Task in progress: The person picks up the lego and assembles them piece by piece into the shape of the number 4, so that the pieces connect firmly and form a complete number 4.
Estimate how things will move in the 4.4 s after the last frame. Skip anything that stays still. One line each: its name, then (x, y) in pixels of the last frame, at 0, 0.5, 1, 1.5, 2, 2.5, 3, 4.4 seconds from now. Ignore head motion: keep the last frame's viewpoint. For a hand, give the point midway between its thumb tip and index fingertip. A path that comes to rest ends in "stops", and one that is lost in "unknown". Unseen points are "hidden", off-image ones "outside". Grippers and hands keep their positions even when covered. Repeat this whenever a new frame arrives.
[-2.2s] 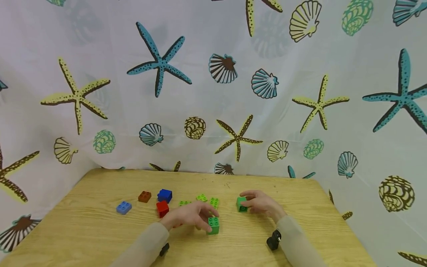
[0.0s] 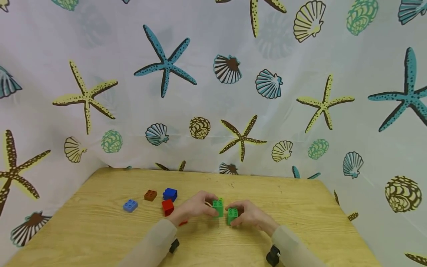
green square lego brick: (218, 208) (222, 201) (226, 203) (231, 207) stops
left hand: (209, 201) (213, 195) (216, 196) (220, 200) (220, 201) (220, 203) (220, 203) (209, 198)
right hand: (215, 207) (218, 206) (218, 206) (217, 206) (218, 206) (219, 206) (221, 197) (217, 197)

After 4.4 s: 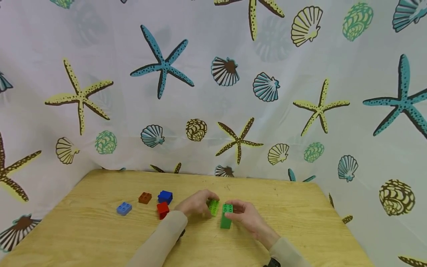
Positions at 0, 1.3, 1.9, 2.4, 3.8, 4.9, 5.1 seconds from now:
long lime green lego plate: (213, 207) (209, 195) (217, 198) (220, 204) stops
left hand: (205, 201) (206, 190) (212, 192) (215, 197) (216, 200) (192, 193) (187, 196)

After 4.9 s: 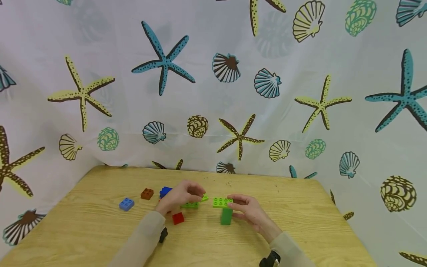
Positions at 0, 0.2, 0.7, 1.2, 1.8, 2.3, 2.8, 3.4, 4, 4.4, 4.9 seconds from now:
long lime green lego plate: (190, 205) (190, 205) (192, 203) (193, 205) (197, 200) (203, 197) (209, 193) (217, 196) stops
left hand: (193, 189) (188, 192) (185, 196) (185, 198) (191, 194) (198, 190) (204, 187) (211, 191) stops

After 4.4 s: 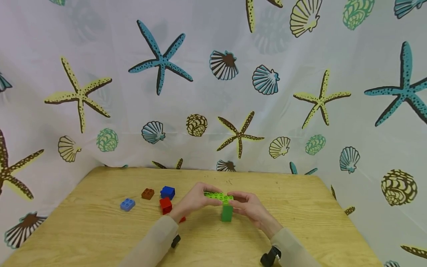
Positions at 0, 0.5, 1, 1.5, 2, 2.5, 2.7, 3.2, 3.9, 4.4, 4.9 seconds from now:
small flat red lego piece: (183, 220) (183, 220) (183, 220) (183, 220) (183, 220) (183, 220) (183, 220) (178, 219) (186, 212) (195, 203) (203, 204)
left hand: (212, 191) (212, 190) (211, 190) (206, 186) (191, 190) (180, 205) (176, 209) (172, 213) (181, 205) (191, 197) (198, 194)

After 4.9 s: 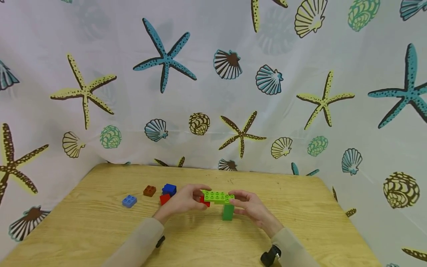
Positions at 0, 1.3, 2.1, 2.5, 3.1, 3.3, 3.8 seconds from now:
left hand: (199, 192) (203, 188) (197, 181) (195, 182) (196, 188) (194, 190) (191, 195)

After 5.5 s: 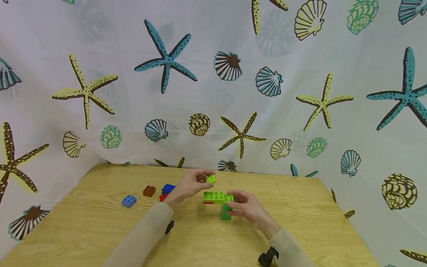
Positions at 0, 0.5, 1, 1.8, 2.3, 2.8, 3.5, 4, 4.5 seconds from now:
small lime green lego plate: (211, 179) (221, 184) (227, 189) (229, 195) stops
left hand: (204, 174) (212, 178) (218, 183) (219, 190) (218, 190) (218, 191) (218, 191) (218, 190) (205, 181)

